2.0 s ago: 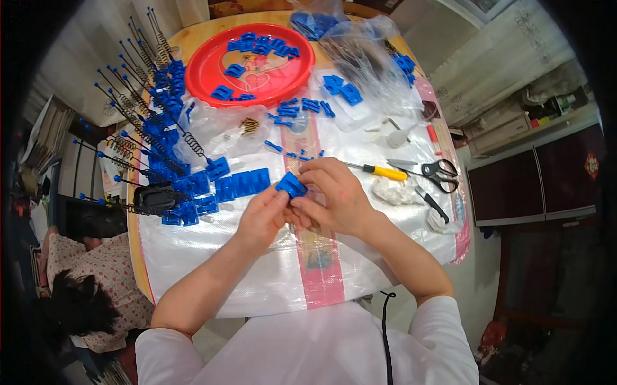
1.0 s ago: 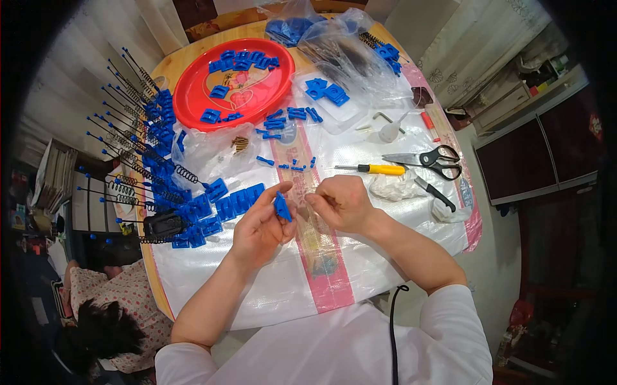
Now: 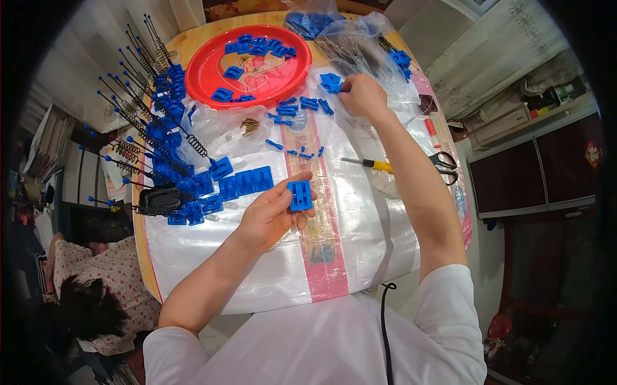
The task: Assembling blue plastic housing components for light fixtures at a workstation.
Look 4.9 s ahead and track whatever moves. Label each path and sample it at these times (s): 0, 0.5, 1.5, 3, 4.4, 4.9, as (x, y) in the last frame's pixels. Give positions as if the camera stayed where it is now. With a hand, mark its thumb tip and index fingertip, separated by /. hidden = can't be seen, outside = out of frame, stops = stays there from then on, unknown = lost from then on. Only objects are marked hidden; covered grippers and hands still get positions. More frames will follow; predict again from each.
blue cover plate with round hole: hidden hidden (303, 197) (313, 195) stops
right hand: (346, 94)/(347, 91) (330, 153)/(333, 145) (312, 213)/(310, 187) (323, 208)/(321, 181) stops

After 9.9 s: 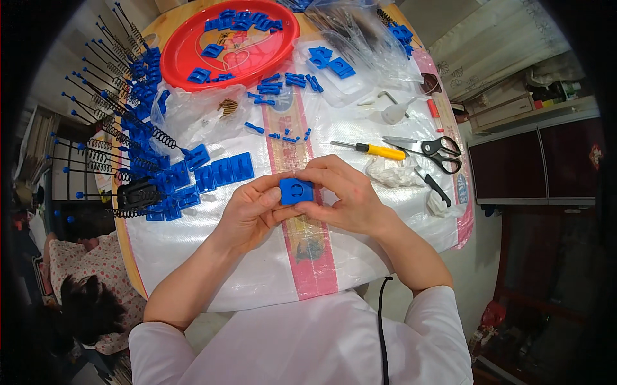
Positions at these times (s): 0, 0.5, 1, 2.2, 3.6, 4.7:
blue slotted plastic housing: hidden hidden hidden (290, 182) (288, 202) (288, 202)
blue cover plate with round hole: (296, 192) (295, 190) (298, 191) (324, 165) (313, 171) (306, 171)
left hand: (276, 188)/(298, 176) (275, 188)/(297, 176) (278, 187)/(302, 176) (274, 183)/(286, 168) (274, 191)/(272, 163) (294, 170)/(296, 174)
right hand: (305, 204)/(301, 172) (306, 210)/(306, 161) (307, 206)/(302, 170) (321, 179)/(326, 151) (328, 164)/(306, 178) (374, 151)/(382, 142)

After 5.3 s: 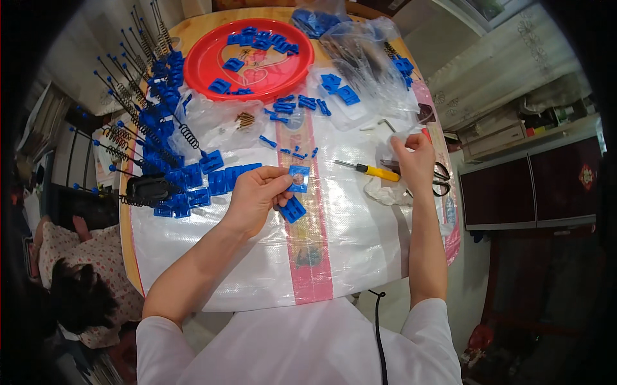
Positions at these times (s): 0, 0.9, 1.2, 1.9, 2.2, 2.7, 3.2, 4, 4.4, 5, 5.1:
translucent glue bottle with long nozzle: (403, 141) (391, 201) (398, 211) (394, 224) stops
left hand: (290, 176)/(292, 177) (286, 179)/(281, 186) stops
right hand: (394, 140)/(405, 142) (387, 213)/(395, 198) (395, 223)/(405, 208) (390, 229)/(398, 221) stops

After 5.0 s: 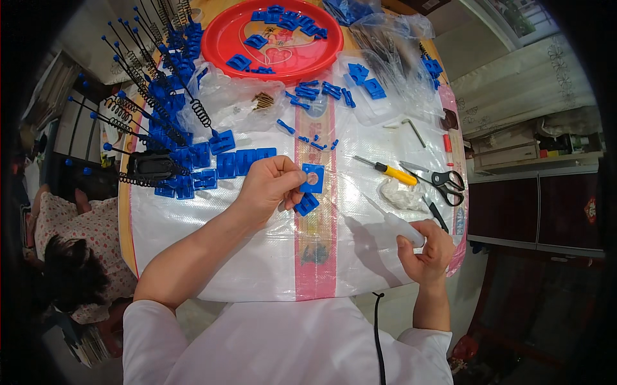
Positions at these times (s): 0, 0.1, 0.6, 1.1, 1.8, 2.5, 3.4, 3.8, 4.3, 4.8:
translucent glue bottle with long nozzle: (406, 231) (409, 230) (397, 230) (397, 230) (393, 228) (393, 228) (394, 228) (402, 247) (395, 248) (394, 247)
right hand: (400, 235)/(412, 228) (402, 235)/(414, 228) (393, 237)/(404, 227) (393, 236)/(404, 226) (388, 232)/(398, 225) (387, 232)/(397, 225) (389, 233)/(399, 225) (396, 247)/(406, 240) (388, 253)/(400, 242) (387, 252)/(400, 241)

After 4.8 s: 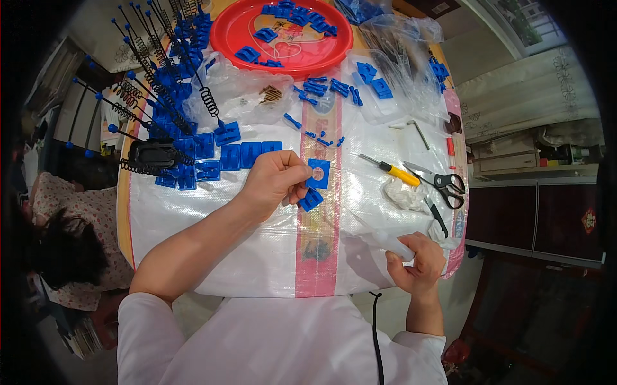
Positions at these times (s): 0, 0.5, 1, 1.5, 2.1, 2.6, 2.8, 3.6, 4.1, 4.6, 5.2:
translucent glue bottle with long nozzle: (395, 246) (407, 251) (403, 250) (402, 250) (403, 249) (404, 250) (403, 250) (411, 249) (443, 191) (450, 148) (420, 143)
right hand: (388, 250)/(402, 241) (401, 254)/(411, 249) (399, 253)/(410, 247) (397, 253)/(408, 246) (399, 253)/(409, 245) (398, 253)/(410, 246) (398, 253)/(409, 246) (405, 251)/(416, 245) (446, 195)/(447, 182) (452, 147)/(449, 143) (417, 142)/(423, 140)

